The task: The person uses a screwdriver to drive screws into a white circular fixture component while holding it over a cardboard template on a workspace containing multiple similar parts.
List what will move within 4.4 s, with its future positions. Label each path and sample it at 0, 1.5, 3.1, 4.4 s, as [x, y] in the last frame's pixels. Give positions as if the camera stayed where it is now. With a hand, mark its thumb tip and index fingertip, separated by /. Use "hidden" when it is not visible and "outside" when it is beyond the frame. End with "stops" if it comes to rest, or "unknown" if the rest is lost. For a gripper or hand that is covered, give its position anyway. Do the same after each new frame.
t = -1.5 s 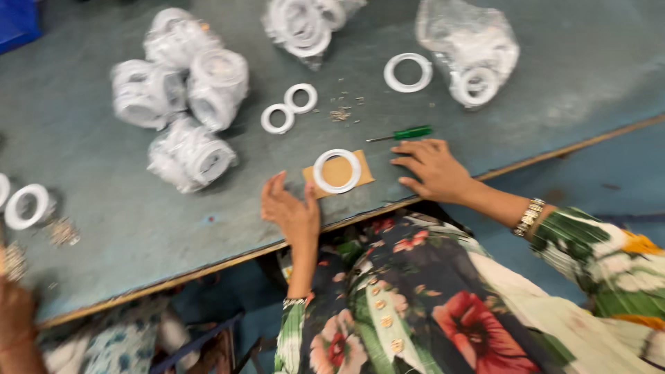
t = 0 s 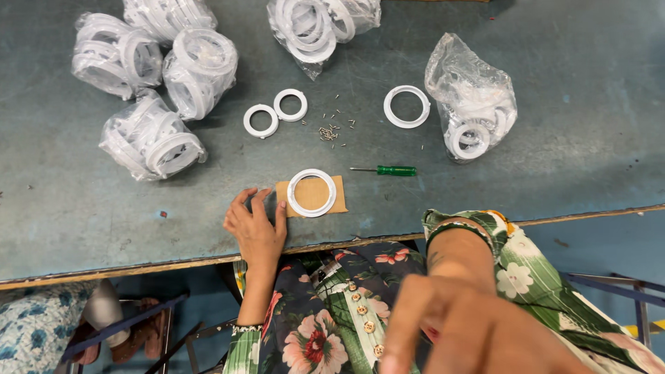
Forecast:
left hand: [282, 204]/[267, 190] [299, 208]/[288, 197] [279, 218]/[271, 211] [279, 215]/[271, 207]
right hand: outside [350, 220]/[352, 183] outside/[587, 348] [532, 362]/[500, 313]

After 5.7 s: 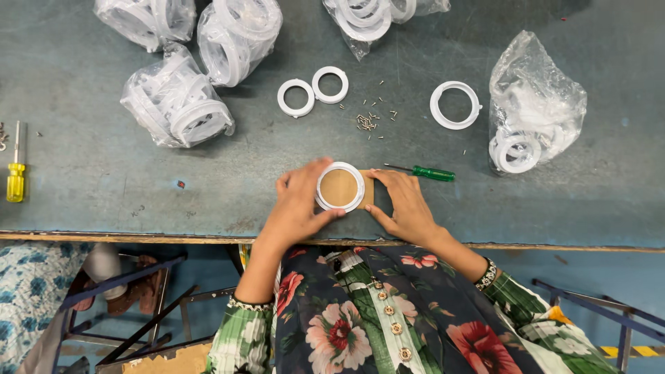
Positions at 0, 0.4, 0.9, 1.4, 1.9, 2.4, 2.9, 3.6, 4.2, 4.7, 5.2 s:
large white plastic ring: [341, 187] [342, 188] [342, 188] [342, 188] [342, 188] [342, 188] [342, 188] [326, 190] [329, 194] stops
small white plastic ring: [296, 98] [295, 98] [328, 190] [362, 192] [352, 208] [312, 182] [321, 186] [327, 189] [329, 193] stops
left hand: [342, 213]/[327, 161] [308, 117]/[301, 105] [318, 206]/[323, 195] [327, 210]/[342, 207] [345, 224]/[346, 209] [292, 196]/[297, 186] [313, 204]/[313, 192] [327, 216]/[338, 202] [334, 216]/[337, 203] [354, 130]/[356, 121] [364, 136]/[360, 134]
right hand: [368, 208]/[373, 172] [381, 201]/[385, 172] [355, 234]/[367, 169] [376, 196]/[358, 166] [373, 203]/[349, 184] [360, 210]/[366, 164] [350, 212]/[352, 164] [346, 216]/[349, 166] [359, 213]/[368, 171] [425, 180]/[429, 163] [435, 182]/[439, 172]

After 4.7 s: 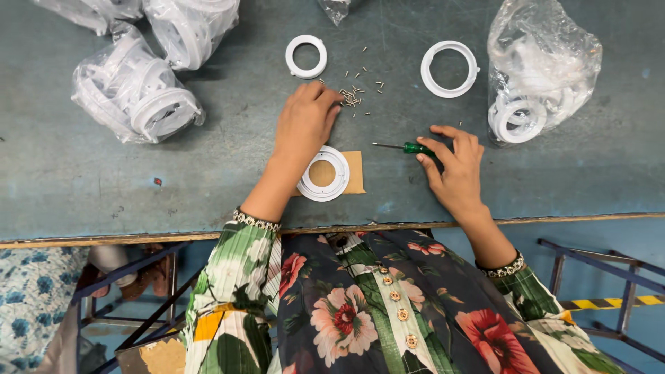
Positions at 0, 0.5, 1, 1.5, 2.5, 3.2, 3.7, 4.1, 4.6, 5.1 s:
green-handled screwdriver: [409, 148] [428, 151] [395, 161] [369, 180] [396, 180] [383, 184] [384, 185] [384, 187] stops
small metal screw: hidden hidden [349, 127] [326, 179] [351, 180] [344, 181] [345, 184] [346, 186] [345, 186] hidden
left hand: [338, 109]/[339, 98] [351, 114]/[348, 111] [336, 138]/[345, 128] [312, 181]/[320, 171] [335, 206]/[320, 188] [339, 196]/[330, 185] [339, 197]/[331, 186] [340, 197]/[331, 187] stops
right hand: [418, 158]/[421, 140] [428, 160]/[432, 149] [394, 175]/[394, 162] [373, 191]/[374, 179] [402, 188]/[401, 175] [394, 189]/[392, 176] [394, 190]/[393, 177] [394, 192]/[393, 180] [392, 191]/[391, 178] [384, 194]/[393, 182]

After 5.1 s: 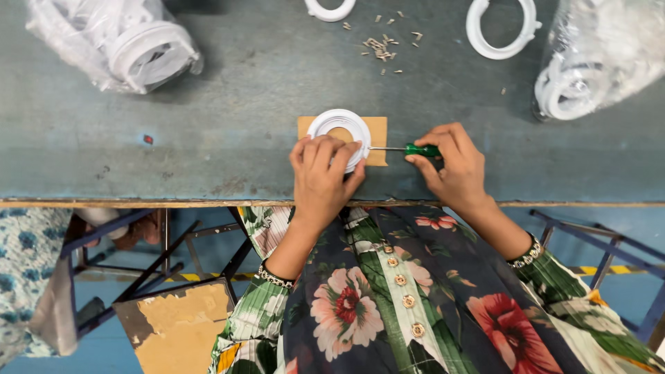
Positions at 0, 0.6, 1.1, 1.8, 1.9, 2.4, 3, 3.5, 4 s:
large white plastic ring: [339, 140] [335, 141] [332, 142] stops
small white plastic ring: [339, 140] [335, 142] [332, 143] [330, 144] stops
green-handled screwdriver: [409, 150] [412, 154] [412, 159] [409, 166] [409, 163] [411, 161] [411, 163] [402, 163] [403, 162]
left hand: [362, 161]/[357, 145] [360, 165]/[354, 149] [357, 165]/[352, 150] [356, 165]/[350, 151] stops
right hand: [408, 155]/[421, 142] [410, 159]/[421, 145] [404, 165]/[420, 150] [403, 169]/[408, 155] [407, 163]/[407, 152] [408, 159]/[411, 155] [408, 157]/[407, 147] [389, 169]/[405, 148] [392, 170]/[410, 153]

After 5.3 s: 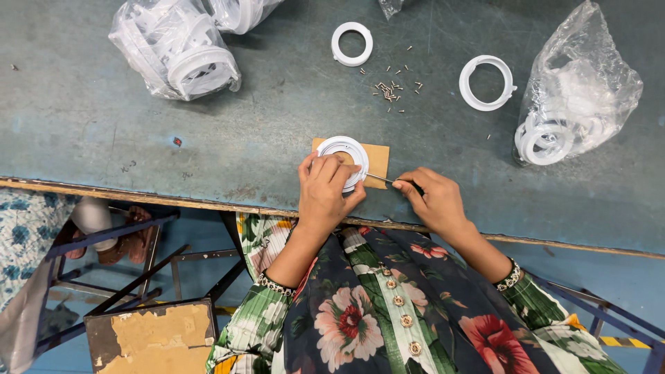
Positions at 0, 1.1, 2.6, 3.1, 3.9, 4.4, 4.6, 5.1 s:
large white plastic ring: [341, 164] [339, 138] [340, 157] stops
small white plastic ring: [341, 164] [339, 138] [340, 157] stops
green-handled screwdriver: [397, 184] [406, 182] [443, 172] [443, 167] [432, 168] [419, 167] [410, 168] [405, 170]
small metal screw: hidden hidden [408, 146] [398, 156] [392, 161] [379, 162] [373, 164] [368, 164]
left hand: [360, 183]/[356, 168] [352, 164]/[349, 150] [395, 145]/[402, 138] [382, 152]/[391, 150] [388, 162]/[388, 156] [366, 176]/[353, 156] [360, 172]/[353, 154] [360, 174]/[356, 160]
right hand: [394, 185]/[400, 179] [398, 187]/[410, 178] [443, 179]/[446, 165] [441, 176]/[451, 161] [432, 176]/[438, 161] [420, 172]/[422, 159] [410, 174]/[413, 161] [407, 177]/[409, 164]

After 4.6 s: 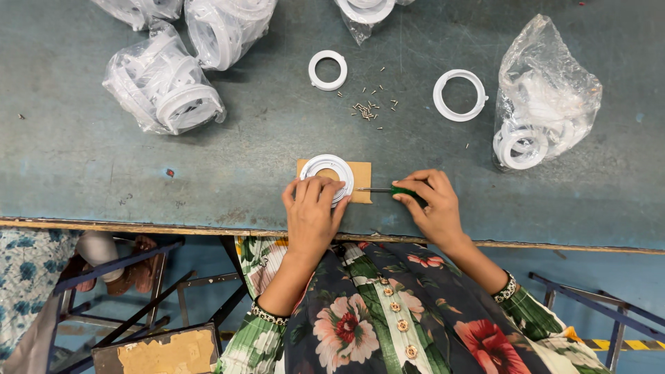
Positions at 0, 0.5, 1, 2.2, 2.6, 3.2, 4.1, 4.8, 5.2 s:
large white plastic ring: [326, 181] [331, 181] [330, 181] [333, 179] [336, 182] [343, 186] [342, 187] [336, 190] [337, 196]
small white plastic ring: [326, 181] [331, 181] [330, 181] [333, 180] [336, 182] [343, 187] [342, 187] [336, 190] [337, 196]
green-handled screwdriver: [396, 191] [392, 193] [392, 195] [393, 200] [398, 201] [405, 203] [400, 204] [394, 205] [401, 202]
left hand: [348, 198]/[340, 182] [349, 200]/[343, 187] [350, 201]/[344, 187] [353, 201]/[348, 187] [356, 204]/[350, 190] [360, 209]/[355, 199] [361, 208]/[357, 194] [356, 209]/[349, 199] [358, 216]/[351, 206]
right hand: [397, 197]/[398, 185] [394, 200]/[394, 187] [394, 202]/[394, 187] [393, 200]/[397, 187] [399, 200]/[401, 195] [402, 205]/[406, 189] [396, 203]/[399, 195] [388, 210]/[399, 197] [401, 203]/[403, 193]

